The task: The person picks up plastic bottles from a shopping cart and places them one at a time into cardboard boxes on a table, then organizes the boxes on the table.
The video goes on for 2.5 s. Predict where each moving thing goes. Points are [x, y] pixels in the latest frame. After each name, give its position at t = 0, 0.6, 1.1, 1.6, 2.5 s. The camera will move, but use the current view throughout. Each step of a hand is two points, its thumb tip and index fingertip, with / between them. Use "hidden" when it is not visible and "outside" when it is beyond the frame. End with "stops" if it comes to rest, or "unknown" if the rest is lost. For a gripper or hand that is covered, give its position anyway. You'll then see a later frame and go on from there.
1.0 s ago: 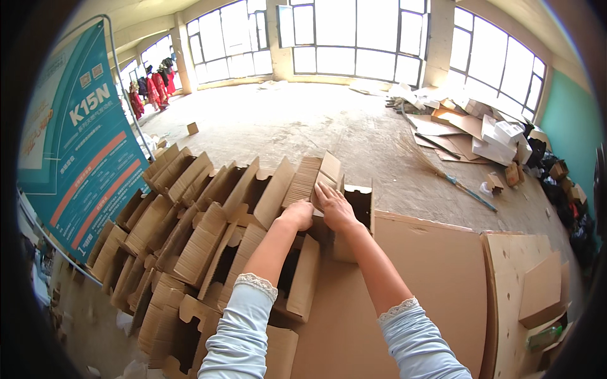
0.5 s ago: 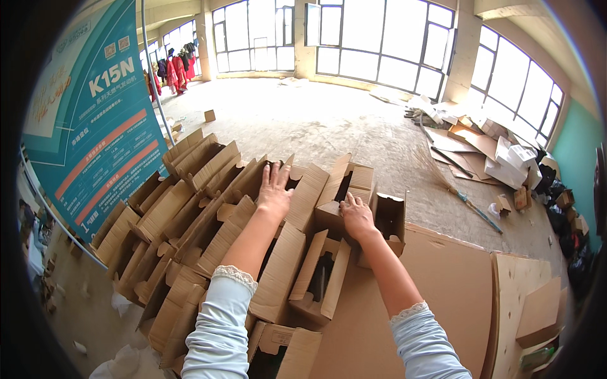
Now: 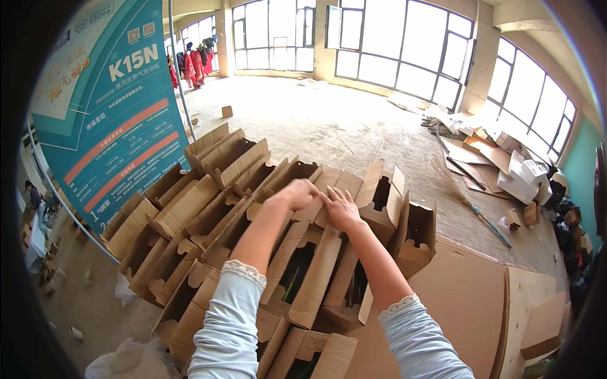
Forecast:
brown cardboard box with flaps: [292, 179] [294, 185] [288, 183] [288, 187] [293, 192]
left hand: [310, 197]/[315, 193] [271, 191]/[272, 188] [282, 210]/[283, 214] [276, 198]/[277, 197] [256, 194]/[262, 176]
right hand: [331, 208]/[322, 192] [311, 192]/[302, 185] [313, 179]/[309, 158] [300, 189]/[298, 183] [301, 183]/[303, 189]

